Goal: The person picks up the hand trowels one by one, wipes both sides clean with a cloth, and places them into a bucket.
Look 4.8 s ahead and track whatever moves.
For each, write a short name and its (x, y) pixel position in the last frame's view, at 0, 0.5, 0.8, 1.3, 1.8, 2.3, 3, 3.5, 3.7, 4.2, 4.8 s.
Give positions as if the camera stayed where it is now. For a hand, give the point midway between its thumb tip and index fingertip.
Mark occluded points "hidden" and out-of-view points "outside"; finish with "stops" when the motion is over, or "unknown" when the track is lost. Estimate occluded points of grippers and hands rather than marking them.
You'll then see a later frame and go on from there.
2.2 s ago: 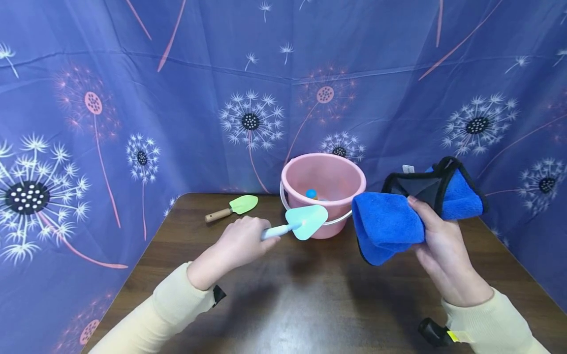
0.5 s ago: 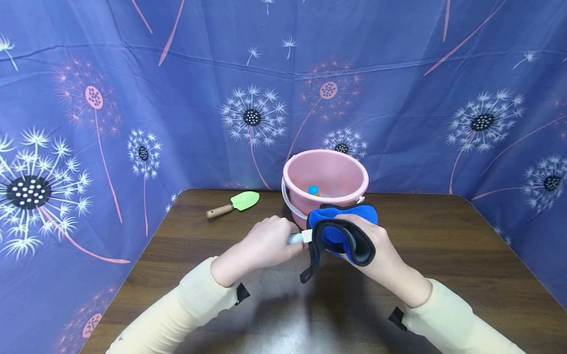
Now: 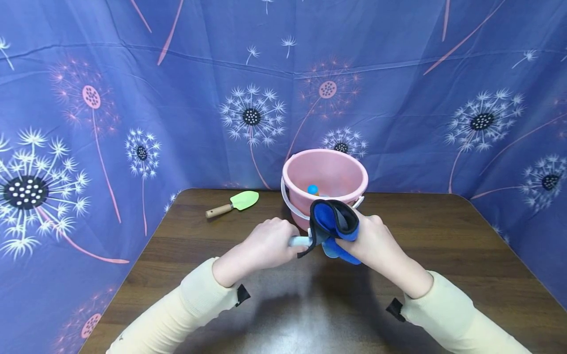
light blue hand trowel: (306, 241) (316, 240) (316, 239) (319, 246) (322, 244) (315, 240) (311, 239) (317, 239) (317, 240) (312, 240) (320, 242)
blue and black cloth: (335, 227) (344, 226) (352, 225) (375, 217) (371, 203) (334, 217) (332, 230) (347, 228) (354, 226) (368, 214) (359, 203)
left hand: (303, 252) (300, 252) (296, 252) (294, 256) (298, 254) (302, 249) (302, 249) (295, 249) (292, 251) (288, 251) (295, 252)
right hand: (344, 228) (355, 225) (364, 222) (379, 208) (374, 193) (341, 215) (334, 220) (353, 215) (359, 213) (375, 204) (366, 188)

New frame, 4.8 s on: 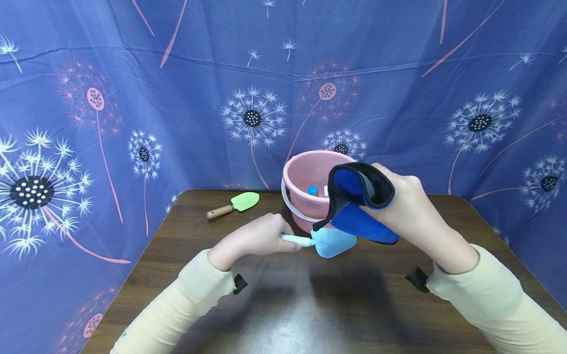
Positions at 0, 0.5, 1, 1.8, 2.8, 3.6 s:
light blue hand trowel: (320, 242) (314, 239) (311, 239) (305, 239) (320, 243) (309, 227)
blue and black cloth: (358, 203) (330, 221) (317, 232) (324, 232) (352, 225) (385, 213)
left hand: (295, 251) (302, 246) (302, 244) (303, 249) (299, 254) (281, 242)
right hand: (365, 188) (334, 213) (326, 226) (335, 222) (362, 212) (393, 194)

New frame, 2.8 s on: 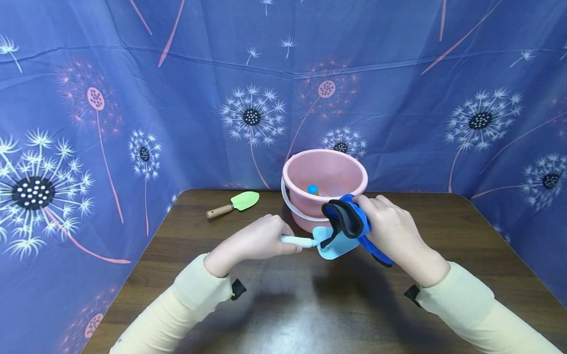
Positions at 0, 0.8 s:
light blue hand trowel: (319, 242) (308, 227)
blue and black cloth: (351, 224) (384, 212)
left hand: (298, 253) (281, 241)
right hand: (361, 211) (393, 193)

